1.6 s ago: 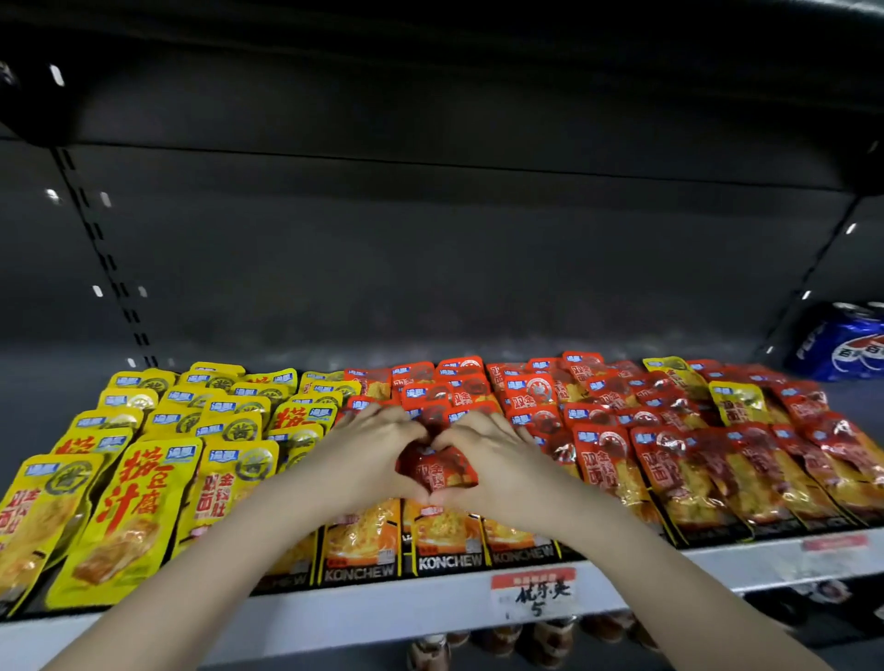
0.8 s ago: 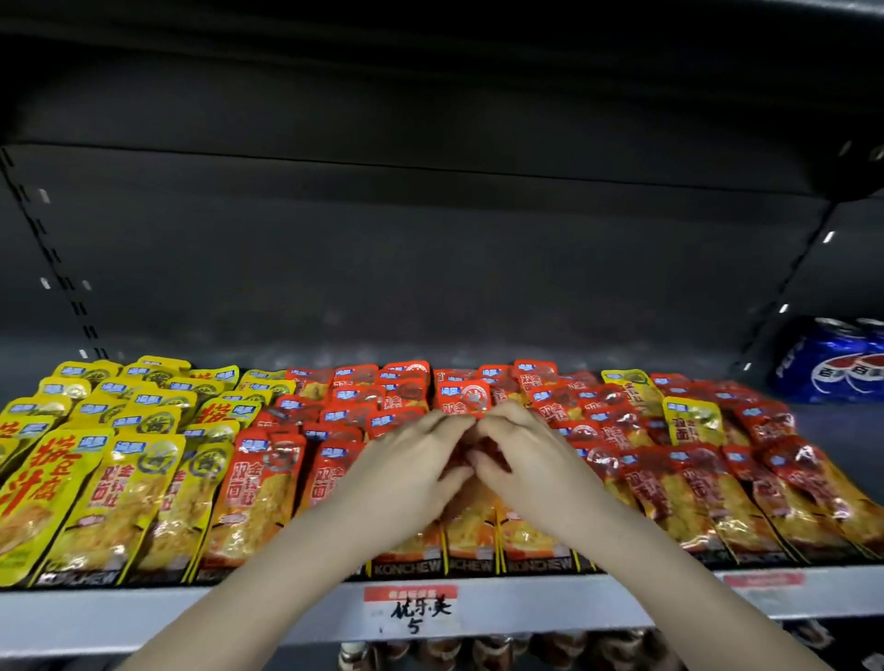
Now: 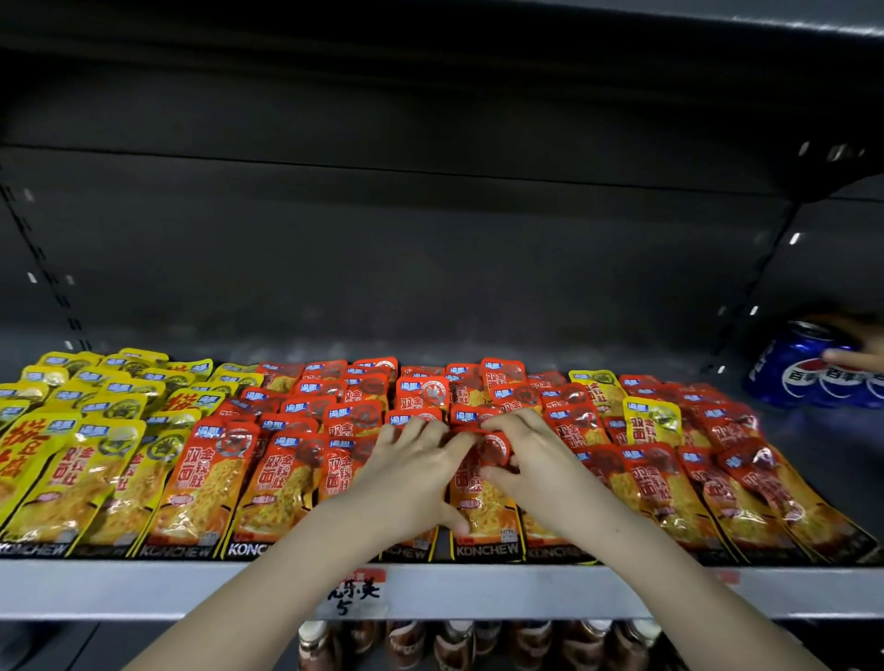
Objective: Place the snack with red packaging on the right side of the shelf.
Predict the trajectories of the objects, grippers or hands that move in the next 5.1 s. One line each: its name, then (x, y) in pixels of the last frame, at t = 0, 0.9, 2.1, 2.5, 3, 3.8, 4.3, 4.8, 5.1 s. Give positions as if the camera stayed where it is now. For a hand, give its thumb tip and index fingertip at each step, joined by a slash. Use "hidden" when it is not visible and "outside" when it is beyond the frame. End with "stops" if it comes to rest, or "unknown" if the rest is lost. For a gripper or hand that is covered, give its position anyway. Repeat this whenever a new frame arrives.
red Konchew snack pouch: (410, 542) (410, 542) (410, 542) (410, 542) (410, 542) (410, 542) (410, 542) (416, 497) (415, 500)
left hand: (472, 518)/(479, 420) (454, 400)/(467, 388) (458, 384)/(474, 377) (457, 393)/(466, 386) (466, 414)/(465, 408) (458, 408)/(464, 404) (468, 440)/(471, 413) (433, 435)/(435, 418) (423, 430)/(434, 420)
right hand: (474, 462)/(474, 413) (488, 397)/(482, 403) (488, 383)/(473, 385) (491, 396)/(487, 401) (486, 422)/(488, 412) (506, 397)/(495, 401) (487, 444)/(488, 425) (466, 422)/(457, 416) (433, 442)/(429, 422)

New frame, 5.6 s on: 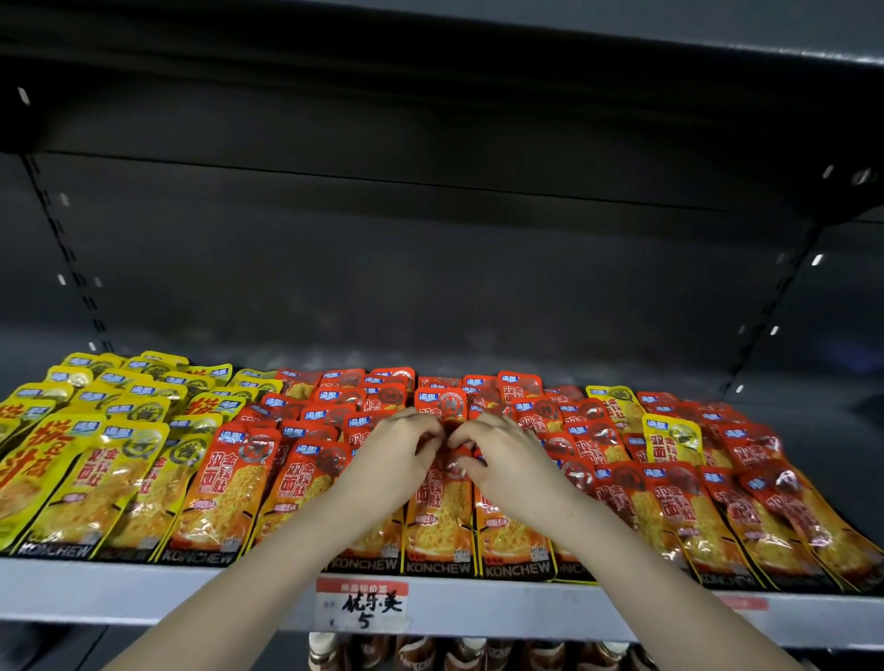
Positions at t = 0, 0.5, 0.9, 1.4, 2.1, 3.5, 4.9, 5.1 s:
left hand: (434, 432)/(447, 431) (422, 425)/(431, 406) (428, 412)/(444, 396) (421, 393)/(433, 387) (428, 386)/(433, 392) (423, 385)/(443, 394) (425, 370)/(434, 374) (430, 376)/(434, 376)
right hand: (456, 450)/(442, 435) (449, 429)/(447, 411) (469, 412)/(463, 421) (462, 392)/(455, 395) (446, 392)/(448, 396) (441, 386)/(456, 406) (459, 378)/(452, 386) (454, 376)/(448, 381)

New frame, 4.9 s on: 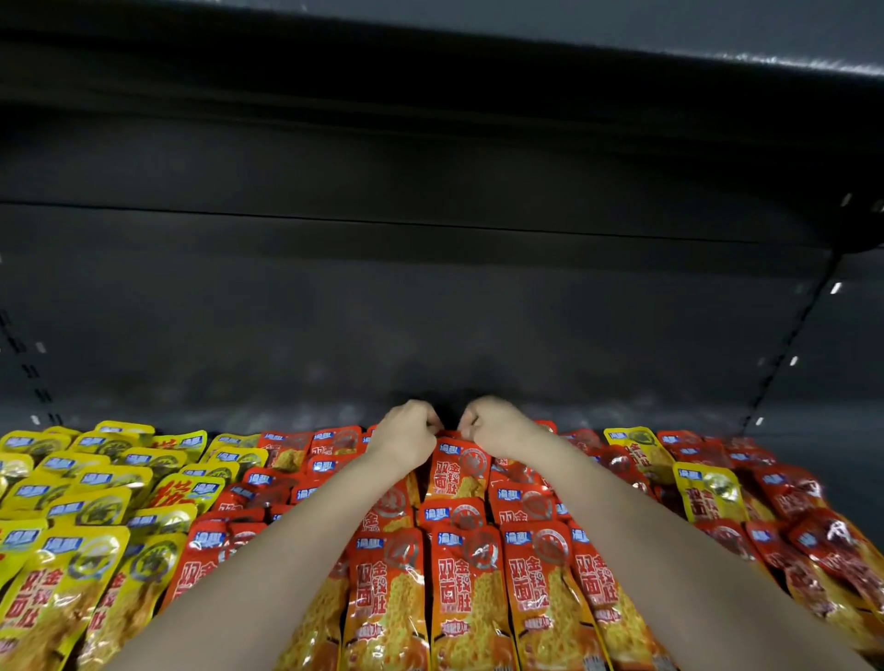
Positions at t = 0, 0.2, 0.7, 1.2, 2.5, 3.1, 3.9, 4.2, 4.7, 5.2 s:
left hand: (428, 423)/(439, 426) (435, 430)/(438, 428) (443, 428)/(445, 429) (430, 416)/(436, 430) (444, 427)/(451, 432) (436, 457)/(440, 442) (435, 497)/(455, 485) (430, 469)/(449, 466) (474, 508)/(466, 493) (451, 526)/(451, 505)
right hand: (468, 430)/(460, 439) (462, 428)/(456, 435) (444, 432)/(453, 434) (476, 424)/(469, 425) (467, 418)/(461, 417) (466, 461)/(462, 450) (469, 506)/(477, 495) (482, 487)/(486, 498) (482, 511)/(502, 521) (463, 529)/(464, 501)

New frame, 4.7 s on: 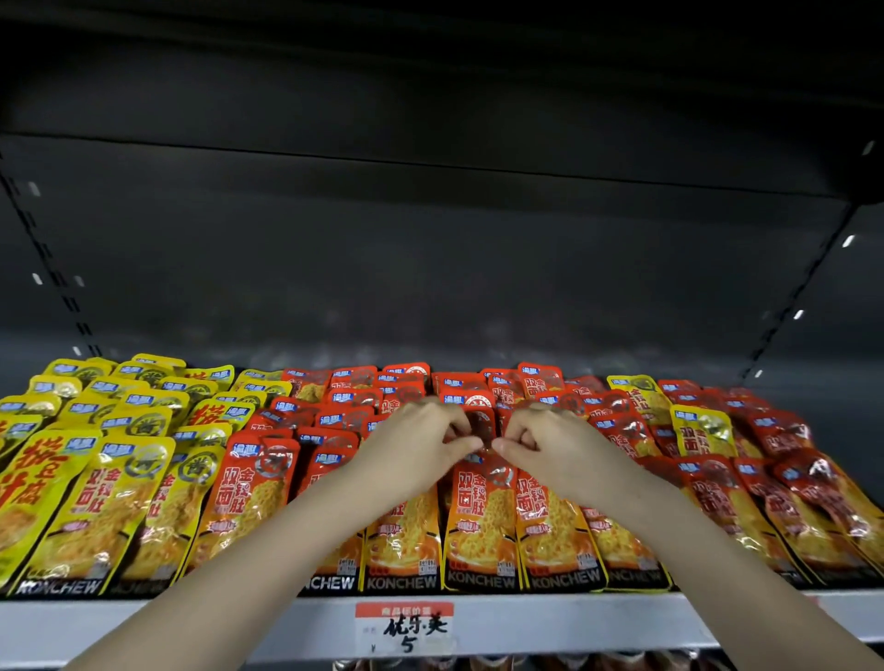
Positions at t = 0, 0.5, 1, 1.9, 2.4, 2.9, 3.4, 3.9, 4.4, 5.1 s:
red Konchew snack pouch: (482, 520) (477, 520) (473, 522) (477, 541) stops
left hand: (483, 432)/(475, 421) (461, 448)/(461, 431) (451, 431)/(455, 405) (542, 471)/(531, 424) (513, 416)/(512, 397) (513, 397)/(506, 386) (527, 406)/(527, 394) (527, 419)/(532, 401) (557, 499)/(548, 440) (557, 394)/(541, 376)
right hand: (490, 435)/(508, 446) (473, 450)/(473, 428) (477, 453)/(470, 437) (543, 491)/(538, 450) (545, 410)/(545, 410) (544, 399)/(543, 418) (538, 418)/(543, 404) (542, 409)/(533, 400) (540, 459)/(537, 429) (571, 396)/(559, 386)

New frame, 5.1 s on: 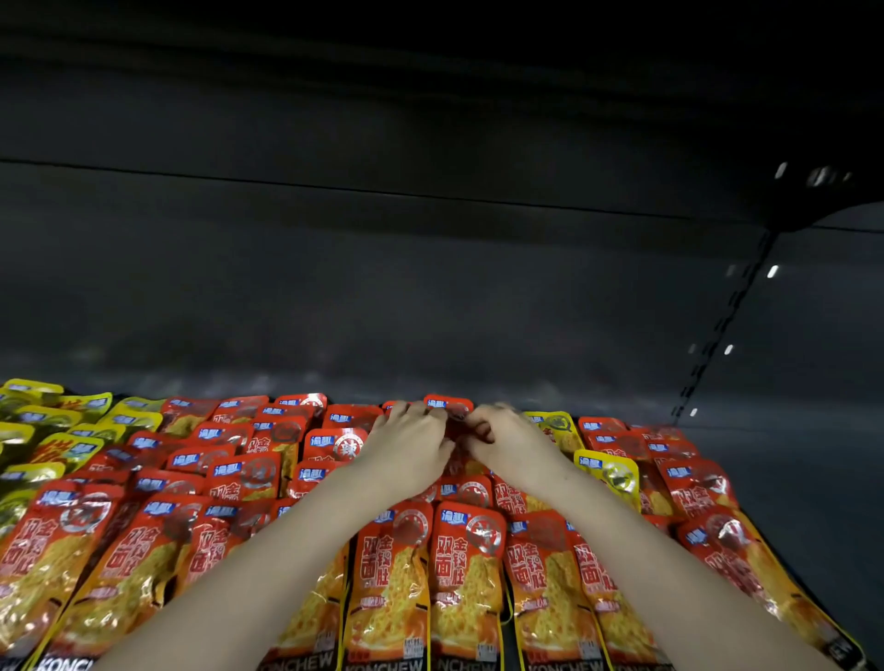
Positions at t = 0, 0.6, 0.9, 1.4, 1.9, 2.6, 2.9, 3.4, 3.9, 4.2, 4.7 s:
left hand: (449, 435)/(442, 412) (437, 403)/(435, 398) (434, 408)/(437, 398) (432, 410)/(443, 400) (458, 452)/(456, 450) (458, 455)/(450, 443) (455, 451)/(446, 446) (475, 483)/(478, 456) (469, 508)/(478, 482) (468, 495)/(477, 470) (464, 443)/(465, 424)
right hand: (466, 437)/(459, 424) (479, 414)/(476, 421) (476, 412)/(471, 421) (477, 405)/(474, 415) (480, 462)/(494, 471) (493, 461)/(499, 469) (494, 456)/(498, 466) (480, 491)/(482, 481) (476, 505)/(468, 493) (489, 491)/(478, 485) (492, 435)/(485, 420)

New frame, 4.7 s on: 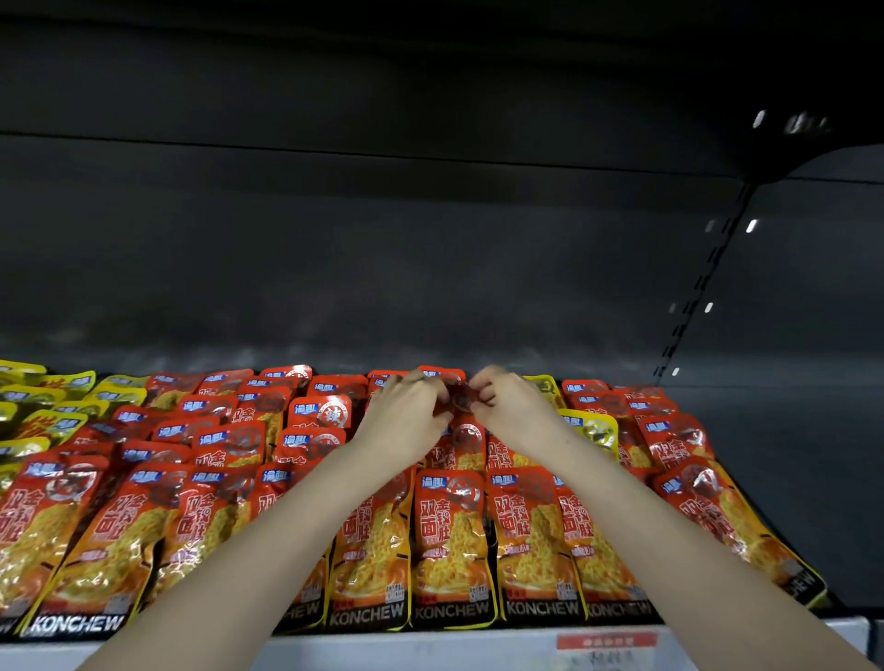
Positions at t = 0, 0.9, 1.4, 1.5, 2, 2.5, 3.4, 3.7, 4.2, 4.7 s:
red Konchew snack pouch: (319, 414) (319, 414) (319, 414) (319, 414) (319, 414) (319, 414) (319, 414) (320, 414) (321, 414) (348, 341)
left hand: (447, 406)/(449, 389) (442, 392)/(440, 379) (423, 376)/(419, 359) (423, 378)/(421, 359) (428, 363)/(431, 343) (501, 429)/(491, 406) (477, 397)/(475, 370) (346, 394)/(353, 375) (293, 403)/(298, 388) (320, 281)/(337, 267)
right hand: (475, 398)/(468, 384) (466, 391)/(462, 386) (464, 376)/(466, 370) (459, 378)/(463, 374) (489, 360)/(479, 353) (514, 432)/(508, 402) (494, 391)/(492, 378) (390, 409)/(383, 406) (350, 402)/(362, 432) (389, 299)/(388, 307)

